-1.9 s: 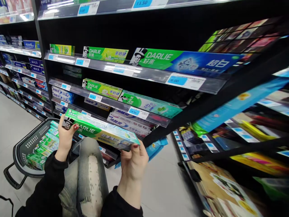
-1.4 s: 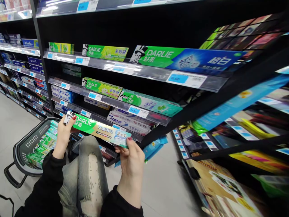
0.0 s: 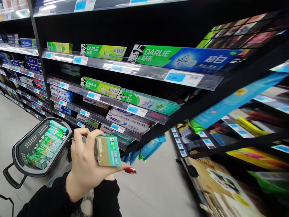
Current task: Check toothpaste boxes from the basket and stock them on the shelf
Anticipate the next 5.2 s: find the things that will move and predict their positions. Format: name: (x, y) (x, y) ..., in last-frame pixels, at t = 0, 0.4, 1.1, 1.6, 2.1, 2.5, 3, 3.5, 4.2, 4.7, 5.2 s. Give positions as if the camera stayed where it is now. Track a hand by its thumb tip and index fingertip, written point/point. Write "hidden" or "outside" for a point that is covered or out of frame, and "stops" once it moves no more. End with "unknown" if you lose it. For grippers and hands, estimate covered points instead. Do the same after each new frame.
green and gold Darlie toothpaste box: (107, 150) (100, 144) (80, 127) (88, 127) (89, 128) (90, 135) (93, 142) (95, 139) (103, 130) (99, 128) (101, 133)
left hand: (129, 164)/(101, 132) (119, 154)/(100, 130) (61, 115)/(62, 112) (69, 114)/(64, 112) (70, 114)/(66, 112) (68, 115)/(74, 115) (80, 118)/(91, 119) (83, 120)/(92, 121) (70, 118)/(69, 111) (74, 118)/(73, 114) (75, 120)/(76, 113)

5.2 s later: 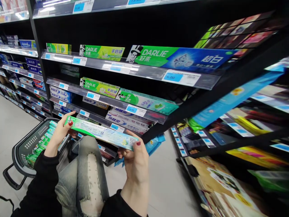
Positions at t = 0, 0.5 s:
left hand: (74, 120)/(76, 113) (75, 121)/(75, 123)
right hand: (135, 137)/(127, 133) (132, 135)/(123, 146)

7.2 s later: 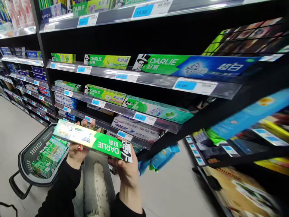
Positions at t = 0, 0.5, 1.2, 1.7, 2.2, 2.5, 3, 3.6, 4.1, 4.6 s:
green and gold Darlie toothpaste box: (93, 140) (99, 153) (119, 181) (91, 143) (96, 147) (98, 148) (103, 149) (104, 150) (101, 149) (99, 141)
left hand: (84, 141)/(88, 119) (83, 158)/(82, 124) (107, 153)/(127, 162) (86, 150)/(88, 120) (93, 150)/(91, 126) (99, 161)/(90, 134) (105, 169)/(93, 136) (104, 165)/(94, 137) (101, 163)/(92, 135) (80, 128)/(86, 122)
right hand: (119, 159)/(117, 138) (130, 182)/(132, 150) (159, 161)/(138, 140) (123, 168)/(124, 144) (134, 171)/(136, 144) (139, 172)/(140, 144) (145, 172)/(144, 145) (148, 174)/(146, 146) (147, 177)/(145, 147) (136, 151)/(131, 145)

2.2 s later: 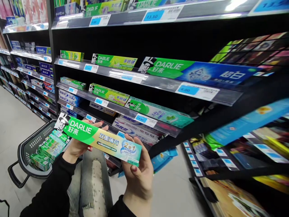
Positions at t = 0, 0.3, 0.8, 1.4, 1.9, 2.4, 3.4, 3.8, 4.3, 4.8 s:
green and gold Darlie toothpaste box: (97, 139) (100, 140) (104, 142) (105, 142) (102, 141) (101, 134) (107, 137) stops
left hand: (95, 140)/(94, 120) (100, 151)/(93, 126) (105, 157)/(96, 129) (105, 154)/(97, 129) (102, 152)/(94, 127) (83, 120)/(89, 117) (76, 121)/(85, 113) (77, 121)/(87, 114) (78, 123)/(89, 117) (77, 123)/(89, 116)
right hand: (132, 162)/(136, 139) (136, 163)/(139, 140) (143, 164)/(143, 141) (145, 165)/(145, 142) (143, 167)/(144, 142) (135, 146)/(130, 142) (147, 147)/(137, 142) (149, 149)/(139, 144) stops

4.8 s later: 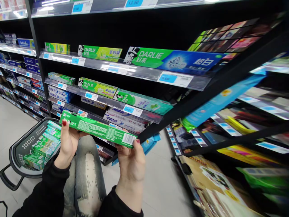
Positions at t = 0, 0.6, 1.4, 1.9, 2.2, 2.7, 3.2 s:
green and gold Darlie toothpaste box: (97, 130) (97, 131) (103, 131) (102, 131) (103, 131) (101, 130) (100, 130)
left hand: (63, 118)/(77, 111) (59, 124)/(72, 111) (68, 120)/(73, 118) (76, 116)/(76, 118) stops
right hand: (135, 137)/(127, 133) (136, 137)/(126, 132) (144, 142)/(132, 139) (138, 136)/(131, 143) (139, 137)/(132, 142) (136, 136)/(131, 144) (135, 135)/(129, 143)

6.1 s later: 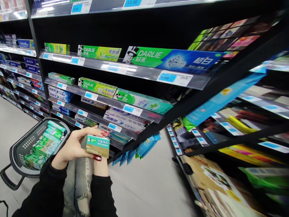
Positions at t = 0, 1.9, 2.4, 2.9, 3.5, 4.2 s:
green and gold Darlie toothpaste box: (98, 146) (94, 127) (89, 127) (96, 131) (96, 129) (84, 124)
left hand: (101, 159)/(104, 137) (65, 114)/(72, 113) (70, 115)/(69, 118) (75, 122)/(78, 126) (75, 120)/(74, 123) (75, 120)/(70, 116)

